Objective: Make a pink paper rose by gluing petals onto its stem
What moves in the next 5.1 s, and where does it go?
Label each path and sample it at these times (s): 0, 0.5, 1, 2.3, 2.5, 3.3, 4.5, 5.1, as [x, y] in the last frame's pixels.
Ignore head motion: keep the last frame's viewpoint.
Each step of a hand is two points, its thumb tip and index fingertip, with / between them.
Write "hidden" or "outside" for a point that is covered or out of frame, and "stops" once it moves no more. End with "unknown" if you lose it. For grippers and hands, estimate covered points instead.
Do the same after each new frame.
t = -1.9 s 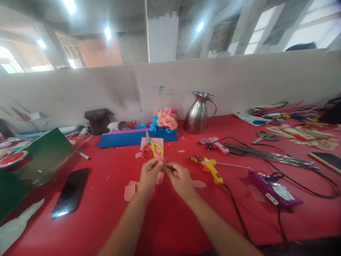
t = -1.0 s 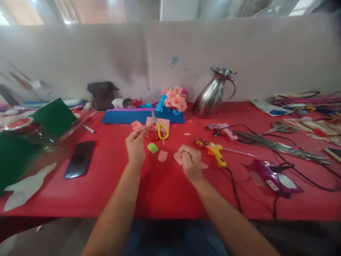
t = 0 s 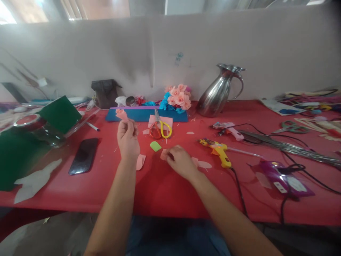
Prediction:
pink paper rose on stem: [121, 114] [141, 124] [159, 137] [154, 127] [149, 128] [164, 134] hidden [167, 137]
yellow hot glue gun: [220, 151] [220, 151] [220, 151] [220, 151] [220, 151] [220, 149] [197, 149] [193, 151]
pink paper petal: [164, 154] [165, 154] [165, 151] [164, 138] [160, 137] [174, 147] hidden [171, 149]
pink paper petal: hidden hidden hidden [167, 154] [165, 158] [183, 165] stops
left hand: [132, 120]/[132, 125] [148, 130]/[148, 134] [163, 142]/[160, 146] [168, 137]/[165, 137] [164, 137]/[158, 138] [176, 144]/[171, 145] unknown
right hand: [170, 156]/[165, 159] [171, 157]/[164, 159] [172, 154]/[167, 154] [174, 145]/[173, 144] [161, 159]/[162, 153] [216, 151]/[219, 148] [194, 157]/[192, 150] [191, 159]/[189, 149]

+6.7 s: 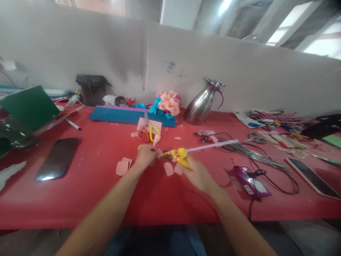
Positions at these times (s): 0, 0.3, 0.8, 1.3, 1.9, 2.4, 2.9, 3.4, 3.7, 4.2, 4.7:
pink paper rose on stem: [156, 140] [156, 141] [157, 139] [159, 137] [161, 135] [164, 136] stops
yellow hot glue gun: [180, 155] [182, 153] [196, 147] [203, 150] stops
pink paper petal: [159, 153] [159, 153] [161, 152] [162, 145] [171, 137] [169, 138] [168, 139] stops
left hand: [157, 154]/[159, 156] [158, 153]/[160, 156] [159, 151]/[158, 153] [163, 147]/[162, 149] [160, 140]/[161, 146] [161, 142]/[162, 146] [162, 143]/[163, 146] [162, 143]/[163, 146] [161, 143]/[162, 146] [160, 143]/[162, 144] [161, 144]/[162, 144]
right hand: [179, 163]/[178, 153] [180, 160]/[179, 152] [195, 150]/[197, 153] [166, 145]/[162, 147] [176, 134]/[172, 134] [173, 134]/[168, 134] [172, 134]/[166, 135] [171, 135]/[166, 137] [171, 139]/[169, 135] [166, 141]/[168, 136] [166, 141]/[168, 137]

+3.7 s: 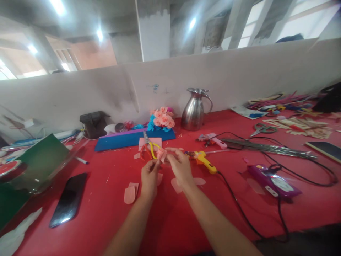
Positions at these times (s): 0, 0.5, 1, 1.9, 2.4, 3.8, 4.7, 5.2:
right hand: [167, 155]/[166, 150] [164, 158]/[165, 152] [163, 158]/[165, 153] [162, 160]/[164, 151] [163, 158]/[166, 150] [161, 161]/[160, 161] [167, 155]/[164, 160] [168, 156]/[165, 161]

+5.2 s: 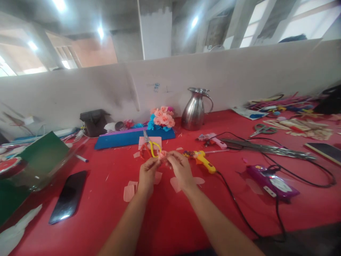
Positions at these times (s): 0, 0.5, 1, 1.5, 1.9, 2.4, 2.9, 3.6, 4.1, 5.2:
pink paper rose on stem: [163, 155] [161, 153] [159, 151] [157, 151] [157, 151] [157, 153] [154, 156] [159, 161] [163, 164] [163, 166]
left hand: [161, 161]/[163, 161] [160, 161]/[162, 159] [159, 161]/[161, 159] [155, 160]/[156, 156] [156, 160]/[156, 157] [160, 161]/[156, 157] [156, 160]/[156, 156] [156, 160]/[158, 160] [160, 163]/[162, 164] [160, 165]/[161, 164]
right hand: [167, 155]/[165, 160] [166, 158]/[163, 159] [159, 160]/[160, 158] [158, 160]/[158, 160] [158, 160]/[159, 160] [160, 159]/[160, 159] [160, 162]/[159, 161] [165, 157]/[162, 159] [165, 155]/[159, 160] [167, 157]/[167, 163]

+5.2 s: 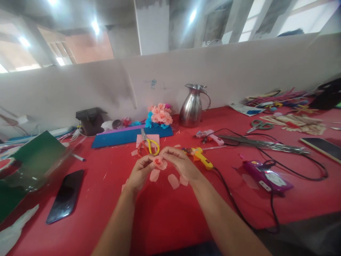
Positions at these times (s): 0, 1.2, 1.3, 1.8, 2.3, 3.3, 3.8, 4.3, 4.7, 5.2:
pink paper rose on stem: [160, 163] [154, 151] [156, 151] [158, 154] [158, 153] [157, 156] [156, 156] [155, 157] [156, 157] [158, 154]
left hand: [157, 163]/[158, 162] [152, 157]/[152, 155] [153, 157]/[153, 156] [155, 158]/[156, 156] [154, 157]/[154, 156] [151, 157]/[153, 160] [148, 158]/[150, 159] [152, 160]/[153, 153] [152, 159]/[154, 155] [151, 156]/[152, 152]
right hand: [164, 154]/[163, 160] [168, 150]/[166, 148] [168, 150]/[166, 149] [163, 151]/[163, 156] [163, 154]/[163, 159] [154, 161]/[151, 160] [155, 160]/[153, 161] [156, 160]/[154, 163] [155, 159]/[154, 162] [155, 159]/[153, 157]

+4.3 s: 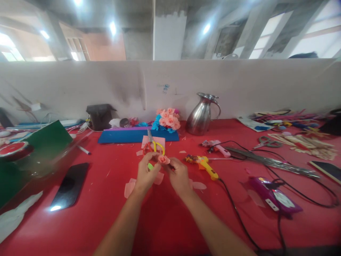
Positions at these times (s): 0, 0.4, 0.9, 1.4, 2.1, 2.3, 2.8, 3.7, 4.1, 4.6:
pink paper rose on stem: [164, 160] [164, 160] [166, 157] [165, 159] [164, 159] [163, 159] [162, 160] [167, 159] [163, 152] [155, 150]
left hand: [160, 163]/[162, 156] [160, 162]/[162, 158] [160, 159]/[161, 155] [161, 161]/[161, 160] [159, 160]/[160, 162] [159, 160]/[160, 161] [158, 158]/[159, 161] [166, 165]/[167, 162] [162, 162]/[161, 161] [155, 158]/[154, 157]
right hand: [164, 163]/[161, 166] [162, 163]/[161, 166] [163, 162]/[160, 160] [162, 163]/[160, 163] [162, 162]/[160, 164] [162, 163]/[160, 165] [161, 164]/[159, 167] [163, 163]/[161, 163] [164, 161]/[162, 159] [167, 159]/[165, 159]

